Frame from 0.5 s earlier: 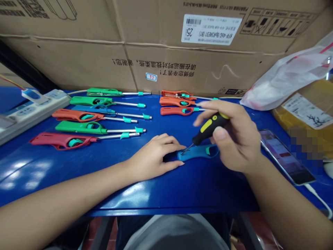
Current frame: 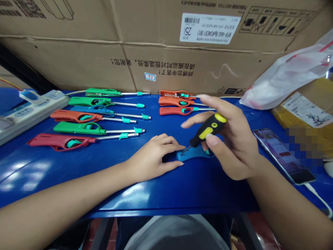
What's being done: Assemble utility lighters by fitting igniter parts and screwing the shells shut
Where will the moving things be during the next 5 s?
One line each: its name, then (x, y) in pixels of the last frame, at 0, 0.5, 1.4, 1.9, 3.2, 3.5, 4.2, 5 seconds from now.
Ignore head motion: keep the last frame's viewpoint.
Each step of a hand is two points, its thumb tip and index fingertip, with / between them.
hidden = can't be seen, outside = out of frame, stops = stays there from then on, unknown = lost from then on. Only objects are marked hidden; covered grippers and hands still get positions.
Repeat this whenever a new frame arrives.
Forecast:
black and yellow screwdriver: (207, 131) (203, 132) (204, 137) (201, 136) (202, 139) (202, 135) (198, 136) (199, 133)
blue utility lighter: (196, 153) (192, 153) (188, 155) (192, 153) (186, 156) (189, 154) (194, 151) (196, 151)
right hand: (203, 138)/(197, 100) (190, 144)/(193, 115) (190, 146)/(193, 127) (195, 150)/(191, 122) (186, 148)/(186, 127) (193, 144)/(190, 126) (198, 145)/(181, 121) (200, 141)/(185, 119)

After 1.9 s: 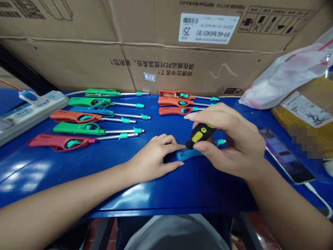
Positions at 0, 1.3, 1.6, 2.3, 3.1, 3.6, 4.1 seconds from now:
blue utility lighter: (191, 153) (185, 155) (189, 154) (193, 151) (195, 150) (195, 150) (190, 154)
right hand: (193, 149)/(189, 121) (185, 148)/(184, 126) (191, 143)/(189, 126) (196, 145)/(179, 121) (199, 141)/(183, 119) (200, 135)/(184, 115) (194, 145)/(184, 127)

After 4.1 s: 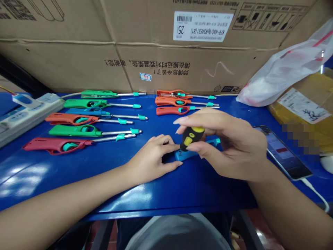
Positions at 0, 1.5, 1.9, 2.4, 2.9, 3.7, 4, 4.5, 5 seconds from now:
black and yellow screwdriver: (191, 137) (193, 141) (191, 135) (192, 134) (192, 144) (192, 137) (189, 136) (189, 135) (192, 130)
blue utility lighter: (187, 153) (184, 154) (187, 154) (188, 153) (199, 151) (188, 154) (187, 153) (189, 153) (183, 151)
left hand: (181, 162)/(184, 150) (182, 162)/(185, 149) (182, 162)/(184, 151) (182, 163)/(184, 151) (181, 161)/(185, 150) (183, 162)/(184, 152) (183, 162)/(184, 152) (183, 162)/(182, 154) (174, 161)/(179, 150)
right hand: (188, 145)/(178, 128) (189, 146)/(178, 128) (184, 142)/(180, 124) (189, 143)/(182, 120) (184, 154)/(177, 134) (190, 141)/(179, 131) (192, 141)/(177, 121) (189, 143)/(181, 124) (199, 141)/(197, 102)

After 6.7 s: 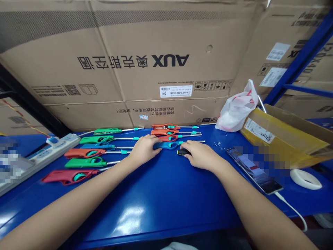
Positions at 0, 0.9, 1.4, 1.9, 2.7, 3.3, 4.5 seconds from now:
orange utility lighter: (165, 133) (165, 133) (165, 133) (165, 133) (165, 133) (165, 133) (171, 128)
orange lighter body with igniter parts: (165, 128) (165, 128) (166, 128) (166, 128) (167, 151) (167, 161) (167, 161)
orange lighter shell cover: hidden hidden hidden hidden (167, 149) (167, 158) (167, 158)
left hand: (160, 149)/(162, 144) (157, 128)/(155, 127) unknown

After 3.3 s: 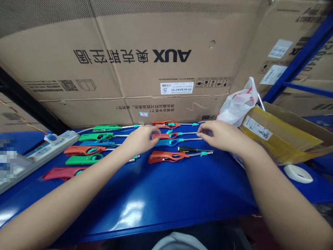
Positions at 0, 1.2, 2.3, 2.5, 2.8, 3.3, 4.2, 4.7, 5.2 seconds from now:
blue utility lighter: (170, 142) (170, 142) (166, 142) (167, 139) (166, 133) (167, 131) (169, 127) stops
red utility lighter: (167, 136) (170, 135) (166, 136) (169, 132) (168, 127) (167, 127) (166, 123) stops
orange utility lighter: (165, 125) (171, 125) (171, 125) (171, 124) (169, 121) (170, 132) (165, 140) stops
left hand: (158, 139)/(160, 136) (169, 133)/(170, 130) unknown
right hand: (199, 135)/(199, 137) (192, 137)/(189, 137) (184, 137)/(183, 132) (183, 134)/(183, 130) (183, 131)/(184, 127) (183, 130)/(183, 124) unknown

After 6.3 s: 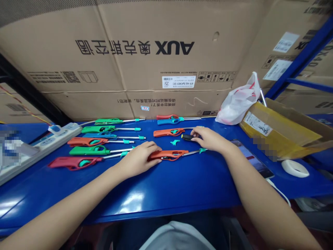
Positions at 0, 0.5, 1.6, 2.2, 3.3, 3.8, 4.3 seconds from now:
orange lighter body with igniter parts: (168, 156) (169, 158) (167, 163) (169, 160) stops
orange lighter shell cover: (168, 153) (168, 156) (164, 144) (168, 166) stops
left hand: (161, 159)/(162, 153) (164, 161)/(167, 152) (155, 145)/(157, 147) (161, 160)/(163, 158) (162, 159)/(163, 160) (163, 162)/(163, 163) (162, 163)/(162, 164)
right hand: (194, 139)/(191, 139) (180, 144)/(174, 145) (186, 158)/(184, 156) (184, 147)/(181, 149) (175, 160)/(176, 161) (176, 161)/(179, 166) (177, 162)/(179, 166)

